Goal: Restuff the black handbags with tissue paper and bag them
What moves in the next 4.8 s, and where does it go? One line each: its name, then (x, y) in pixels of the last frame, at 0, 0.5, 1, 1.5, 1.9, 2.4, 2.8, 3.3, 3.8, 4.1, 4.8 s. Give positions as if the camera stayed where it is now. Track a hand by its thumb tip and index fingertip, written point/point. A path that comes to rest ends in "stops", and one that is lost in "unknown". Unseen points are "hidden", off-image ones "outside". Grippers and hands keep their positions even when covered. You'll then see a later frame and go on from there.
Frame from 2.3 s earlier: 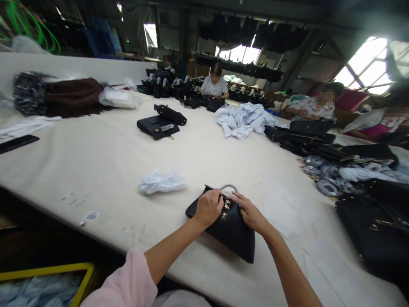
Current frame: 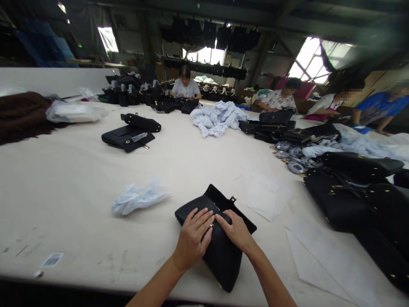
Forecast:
black handbag with gold clasp: (216, 235) (215, 236) (219, 236) (219, 237) (223, 254) (223, 254) (227, 246) (223, 240) (222, 241) (223, 240) (218, 243)
flat white tissue sheet: (267, 194) (267, 194) (259, 197) (261, 188) (268, 229) (222, 259) (222, 250) (218, 249) (217, 248) (220, 244) (219, 245)
left hand: (207, 230)/(217, 217) (211, 226)/(218, 216) (215, 232)/(218, 221) (217, 236)/(219, 227) (216, 222)/(212, 203) (199, 243)/(194, 224) (198, 235)/(193, 220) (193, 227)/(189, 210) (220, 247)/(226, 232) (223, 246)/(225, 226) (220, 236)/(225, 232)
right hand: (218, 215)/(220, 221) (234, 215)/(235, 225) (262, 185)/(266, 183) (280, 175)/(281, 176) (309, 208)/(297, 207) (254, 251)/(253, 248) (248, 247)/(246, 232) (236, 241)/(225, 231) (237, 244)/(228, 233) (240, 230)/(235, 225) (230, 215)/(230, 216)

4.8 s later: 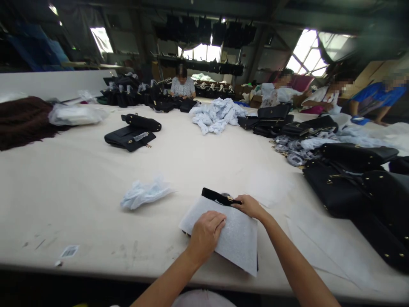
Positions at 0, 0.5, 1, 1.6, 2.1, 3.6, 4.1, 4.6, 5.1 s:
black handbag with gold clasp: (222, 228) (219, 234) (219, 232) (220, 234) (219, 245) (220, 239) (223, 240) (226, 244) (227, 243)
flat white tissue sheet: (224, 232) (225, 237) (225, 234) (229, 241) (227, 253) (224, 252) (225, 252) (229, 253) (232, 254)
left hand: (224, 222)/(229, 219) (225, 225)/(229, 220) (224, 224)/(223, 224) (224, 226)/(222, 230) (219, 234)/(222, 240) (223, 234)/(223, 229) (224, 236)/(223, 229) (227, 242)/(230, 233) (227, 243)/(225, 230)
right hand: (233, 205)/(232, 206) (235, 206)/(222, 201) (228, 205)/(221, 203) (227, 220)/(225, 215) (224, 233)/(220, 227) (224, 237)/(222, 231) (225, 236)/(220, 233) (227, 235)/(223, 235) (224, 232)/(225, 242)

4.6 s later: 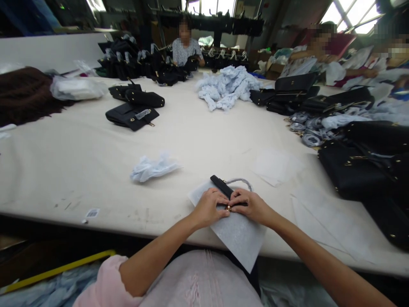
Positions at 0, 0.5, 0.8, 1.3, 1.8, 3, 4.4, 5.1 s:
black handbag with gold clasp: (230, 217) (232, 218) (232, 217) (232, 218) (231, 217) (232, 212) (233, 212) (234, 208)
flat white tissue sheet: (232, 223) (235, 224) (233, 223) (232, 223) (231, 222) (231, 217) (234, 216) (234, 212)
left hand: (231, 215)/(234, 207) (230, 215)/(229, 204) (230, 215)/(230, 200) (229, 213)/(231, 200) (231, 213)/(230, 200) (206, 205)/(202, 197) (220, 217)/(221, 198) (214, 203)/(212, 200)
right hand: (231, 208)/(228, 208) (228, 206)/(229, 215) (231, 207)/(227, 212) (233, 205)/(236, 213) (232, 205)/(234, 210) (257, 207)/(254, 199) (268, 216)/(267, 202) (266, 212)/(259, 204)

